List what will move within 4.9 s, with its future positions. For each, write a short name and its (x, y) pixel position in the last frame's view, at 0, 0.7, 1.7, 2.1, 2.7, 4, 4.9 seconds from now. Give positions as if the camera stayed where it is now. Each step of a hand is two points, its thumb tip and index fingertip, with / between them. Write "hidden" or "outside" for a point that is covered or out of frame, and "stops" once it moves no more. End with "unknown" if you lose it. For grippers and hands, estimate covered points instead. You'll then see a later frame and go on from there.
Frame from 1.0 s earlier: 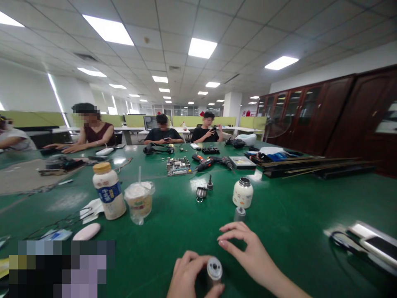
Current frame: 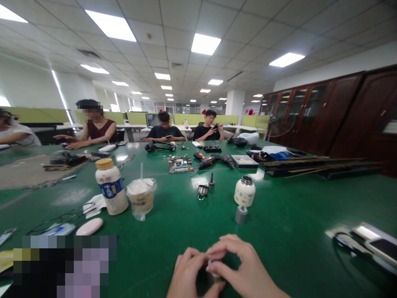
tiny metal ring: hidden hidden (224, 239) (225, 237) (222, 247) hidden hidden
left hand: (214, 282)/(218, 262) (215, 284)/(219, 263) (219, 283)/(217, 268) (220, 284)/(217, 269) (220, 285)/(218, 268) (222, 293)/(217, 262) (222, 292)/(218, 266)
right hand: (210, 266)/(207, 256) (225, 262)/(215, 246) (226, 240)/(225, 234) (226, 238)/(224, 236) (221, 252)/(219, 245) (213, 260)/(216, 257) (215, 256)/(221, 248)

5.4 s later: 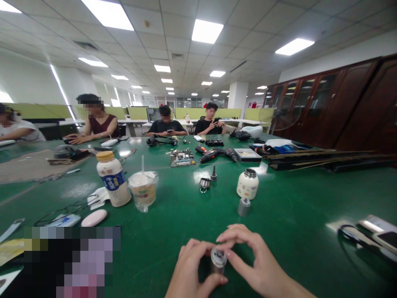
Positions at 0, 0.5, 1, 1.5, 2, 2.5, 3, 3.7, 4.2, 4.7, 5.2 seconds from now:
right hand: (227, 248)/(220, 241) (226, 230)/(226, 227) (224, 233)/(223, 227) (226, 232)/(227, 227) (229, 226)/(228, 220) (218, 250)/(217, 245) (221, 250)/(220, 230) (227, 232)/(225, 227) (221, 240)/(224, 239) (224, 232)/(226, 225) (225, 232)/(226, 225)

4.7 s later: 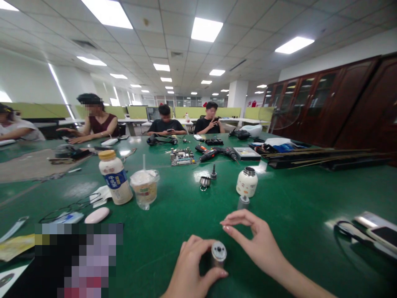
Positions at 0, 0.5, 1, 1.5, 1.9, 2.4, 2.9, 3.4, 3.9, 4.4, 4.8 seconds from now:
right hand: (224, 227)/(225, 222) (224, 228)/(225, 222) (216, 250)/(215, 246) (219, 249)/(211, 241) (225, 228)/(222, 229) (225, 230)/(221, 228) (217, 244)/(217, 239) (220, 241)/(218, 234) (227, 228)/(224, 225) (219, 242)/(220, 240) (225, 235)/(216, 241)

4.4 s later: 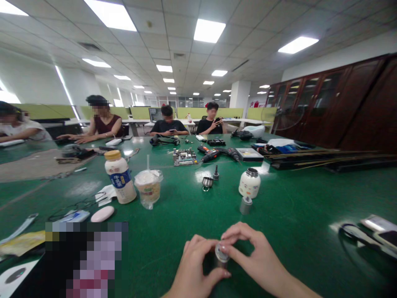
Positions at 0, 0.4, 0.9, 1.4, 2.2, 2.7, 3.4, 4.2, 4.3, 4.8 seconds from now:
tiny metal ring: hidden hidden hidden hidden hidden (228, 223) (219, 230) (209, 237) (212, 230) hidden
left hand: (230, 275)/(226, 249) (231, 275)/(225, 249) (231, 275)/(225, 249) (231, 276)/(225, 251) (230, 275)/(226, 252) (229, 274)/(224, 249) (223, 253)/(222, 237) (207, 236)/(208, 233) (211, 233)/(214, 230) (221, 251)/(232, 236)
right hand: (222, 242)/(223, 240) (229, 236)/(220, 241) (234, 232)/(224, 243) (242, 225)/(232, 236) (224, 241)/(223, 241) (229, 226)/(229, 222) (228, 254)/(221, 238) (221, 267)/(218, 251) (221, 268)/(219, 252) (221, 266)/(220, 254)

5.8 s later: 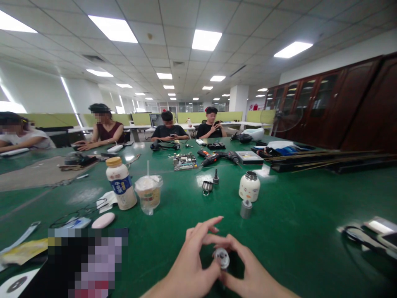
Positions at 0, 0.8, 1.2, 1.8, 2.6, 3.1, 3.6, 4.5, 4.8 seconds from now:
left hand: (217, 258)/(222, 218) (205, 245)/(201, 224) (224, 256)/(218, 230) (205, 239)/(211, 217) (176, 223)/(174, 224) (178, 225)/(178, 213) (184, 221)/(184, 222) (222, 263)/(223, 268) (224, 258)/(227, 262)

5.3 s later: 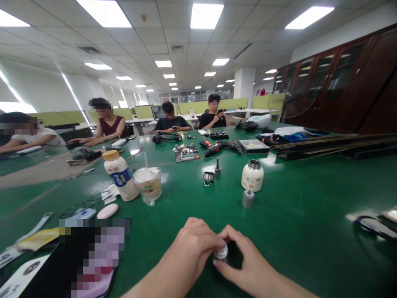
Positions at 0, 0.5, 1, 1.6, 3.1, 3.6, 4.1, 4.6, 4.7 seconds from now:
tiny metal ring: hidden hidden hidden (206, 219) hidden (215, 225) (208, 226) hidden hidden
left hand: (222, 246)/(228, 252) (219, 245)/(229, 238) (215, 251)/(225, 217) (204, 222)/(201, 207) (222, 255)/(219, 222) (210, 227)/(200, 211) (208, 227)/(202, 212) (219, 246)/(220, 240) (215, 248)/(224, 230)

